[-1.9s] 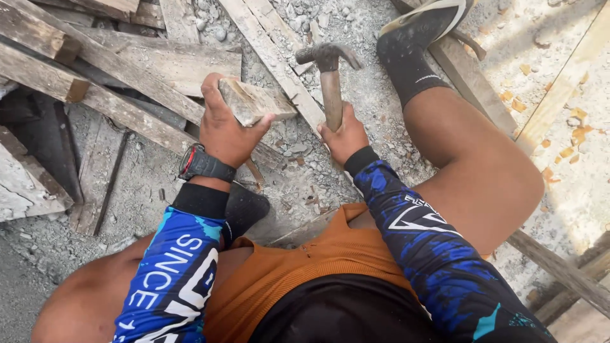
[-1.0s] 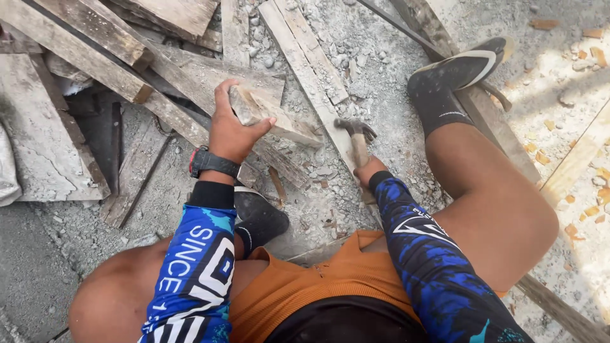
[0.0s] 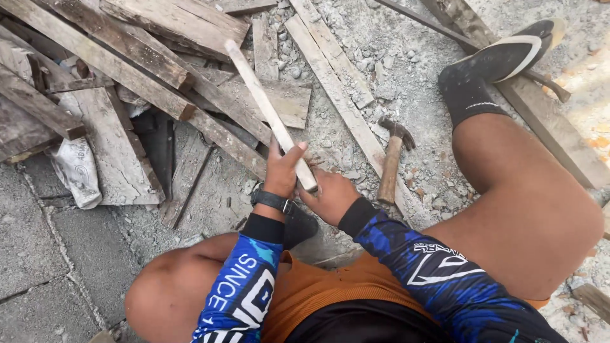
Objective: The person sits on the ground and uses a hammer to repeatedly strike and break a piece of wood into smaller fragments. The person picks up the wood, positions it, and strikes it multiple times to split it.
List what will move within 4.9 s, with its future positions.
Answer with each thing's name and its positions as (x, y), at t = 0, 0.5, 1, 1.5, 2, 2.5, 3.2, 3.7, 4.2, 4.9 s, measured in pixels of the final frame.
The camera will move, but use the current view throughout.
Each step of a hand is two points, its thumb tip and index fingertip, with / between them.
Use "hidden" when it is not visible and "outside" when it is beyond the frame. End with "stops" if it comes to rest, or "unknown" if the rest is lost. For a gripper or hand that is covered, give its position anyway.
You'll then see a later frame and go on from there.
claw hammer with wooden handle: (392, 160) (392, 160) (388, 167) (387, 133) (367, 164) (390, 168) (380, 177) (378, 182) (396, 169) (372, 198)
short pale wood plank with nails: (272, 116) (307, 161) (279, 136) (287, 141) (283, 142) (286, 145) (288, 151) (291, 157) (287, 145) (314, 169)
left hand: (302, 145)/(277, 134) (269, 137)/(307, 143) (267, 119)/(269, 122) (276, 118)/(287, 133) (275, 127)/(288, 140) (272, 126)/(284, 148) (286, 132)/(285, 156) (280, 138)/(286, 154) (273, 135)/(285, 148) (307, 161)/(307, 178)
right hand: (300, 191)/(315, 184) (299, 184)/(320, 142) (368, 176)/(396, 176) (362, 170)/(385, 146) (354, 195)/(367, 164) (360, 192)/(384, 167) (361, 206)/(375, 178) (353, 203)/(378, 178) (359, 197)/(384, 177) (358, 210)/(364, 198)

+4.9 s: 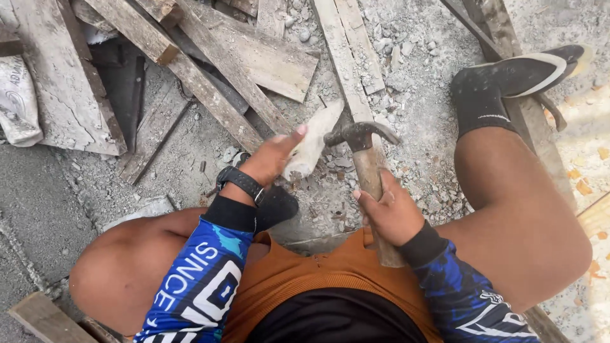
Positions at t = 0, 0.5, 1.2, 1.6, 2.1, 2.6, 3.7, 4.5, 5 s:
claw hammer with wooden handle: (370, 181) (408, 171) (413, 172) (393, 173) (389, 170) (396, 179) (407, 167) (408, 157) (411, 165)
short pale wood plank with nails: (313, 139) (321, 157) (294, 94) (318, 105) (329, 97) (340, 101) (344, 104) (341, 102) (334, 100)
left hand: (310, 131)/(301, 146) (310, 168)/(314, 170) (312, 107)/(303, 103) (328, 100)/(317, 112) (336, 99)/(330, 106) (349, 106)/(343, 118) (354, 113)/(341, 118) (351, 112)/(336, 117) (339, 101)/(335, 111)
right hand: (357, 193)/(362, 180) (391, 182)/(394, 170) (394, 188)/(406, 169) (380, 190)/(403, 173) (383, 186)/(398, 177) (386, 188)/(393, 183) (401, 187)/(410, 178) (395, 176)/(404, 174) (391, 180)/(394, 179)

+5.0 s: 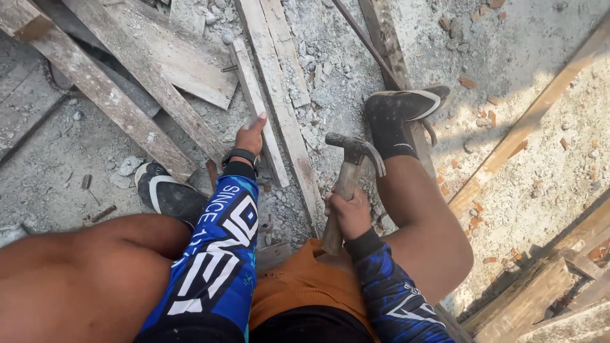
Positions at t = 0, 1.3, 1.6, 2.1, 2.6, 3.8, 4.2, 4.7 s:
claw hammer with wooden handle: (346, 183) (391, 174) (383, 173) (361, 164) (314, 170) (296, 171) (303, 172) (295, 171)
short pale wood plank with nails: (258, 112) (279, 163) (281, 165) (232, 107) (232, 113) (248, 99) (244, 95) (245, 92)
left hand: (266, 114)/(257, 123) (292, 175)/(277, 139) (299, 167)/(275, 129) (236, 89)/(231, 109) (237, 96)/(216, 115) (244, 87)/(235, 93) stops
right hand: (329, 197)/(331, 196) (390, 162)/(387, 162) (384, 160)/(381, 162) (339, 171)/(347, 162) (302, 177)/(308, 175) (295, 185)/(299, 178) (296, 184)/(295, 173) (295, 185)/(298, 182)

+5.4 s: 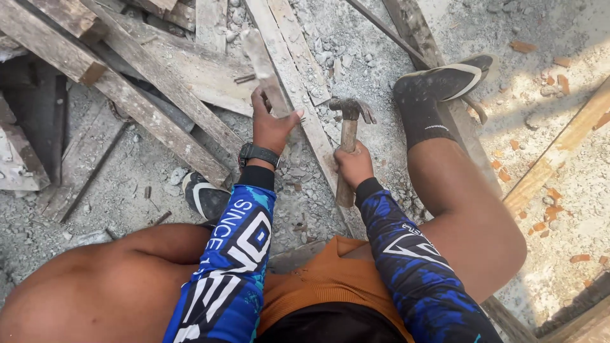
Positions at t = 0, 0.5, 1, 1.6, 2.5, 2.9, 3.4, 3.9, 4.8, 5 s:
claw hammer with wooden handle: (348, 143) (320, 144) (325, 144) (348, 128) (324, 150) (346, 146) (329, 153) (359, 150) (408, 148) (409, 148)
short pale wood plank with nails: (267, 78) (275, 141) (267, 134) (264, 130) (276, 122) (268, 121) (269, 104) (279, 117) (295, 129) (300, 129)
left hand: (299, 115)/(266, 89) (300, 142)/(262, 119) (288, 147)/(269, 137) (261, 107)/(264, 106) (253, 100)/(249, 90) (254, 94)/(253, 91) (268, 93)/(274, 90) (272, 93)/(275, 90) (295, 107)/(280, 106) (316, 101)/(297, 102)
right hand: (337, 155)/(339, 152) (314, 159)/(324, 148) (319, 159)/(329, 146) (335, 137)/(341, 135) (314, 167)/(318, 161) (325, 164)/(338, 157) (321, 174)/(337, 159) (337, 171)/(349, 161) (384, 160)/(390, 151) (384, 157)/(389, 150)

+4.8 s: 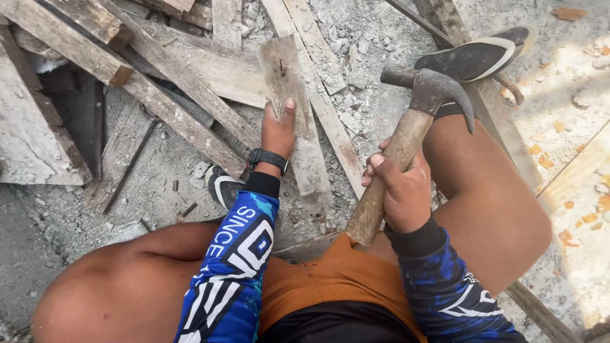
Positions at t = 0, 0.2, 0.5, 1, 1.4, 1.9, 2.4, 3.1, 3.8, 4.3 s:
claw hammer with wooden handle: (404, 143) (407, 142) (407, 136) (397, 82) (383, 74) (413, 60) (389, 92) (381, 93) (401, 103) (390, 98)
short pale wood plank with nails: (296, 122) (304, 121) (302, 76) (305, 87) (303, 90) (303, 91) (307, 97) (308, 90) (307, 95) (299, 96)
left hand: (294, 99)/(282, 98) (319, 91)/(301, 92) (321, 88)/(282, 49) (309, 106)/(300, 71) (303, 103)/(297, 69) (306, 107)/(296, 74) (306, 110)/(301, 78) (306, 112)/(297, 80) (303, 112)/(290, 85) (298, 108)/(288, 84)
right hand: (376, 157)/(385, 147) (378, 154)/(385, 144) (381, 148)/(387, 135) (376, 105)/(390, 93) (372, 81)/(386, 75) (384, 71)/(404, 65) (377, 102)/(390, 98) (373, 103)/(387, 97) (378, 108)/(380, 107) (373, 106)/(383, 104)

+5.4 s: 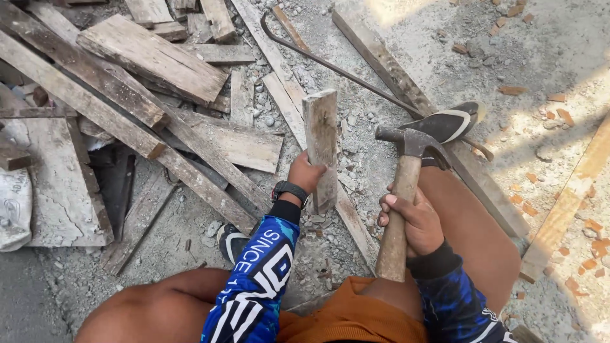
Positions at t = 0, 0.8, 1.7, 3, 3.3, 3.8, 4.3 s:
claw hammer with wooden handle: (405, 186) (362, 209) (331, 155) (321, 158) (322, 161) (317, 151) (325, 175)
short pale wood plank with nails: (322, 148) (289, 164) (285, 135) (283, 130) (282, 128) (280, 128) (279, 139)
left hand: (327, 168)/(316, 152) (295, 174)/(280, 153) (283, 138)/(271, 109) (286, 123)/(273, 113) (286, 126)/(273, 115) (282, 125)/(270, 124) (281, 126)/(272, 125)
right hand: (389, 200)/(392, 189) (346, 222)/(357, 200) (314, 152)/(322, 152) (307, 161)/(312, 154) (308, 163)/(314, 158) (309, 166)/(313, 158) (315, 170)/(313, 169)

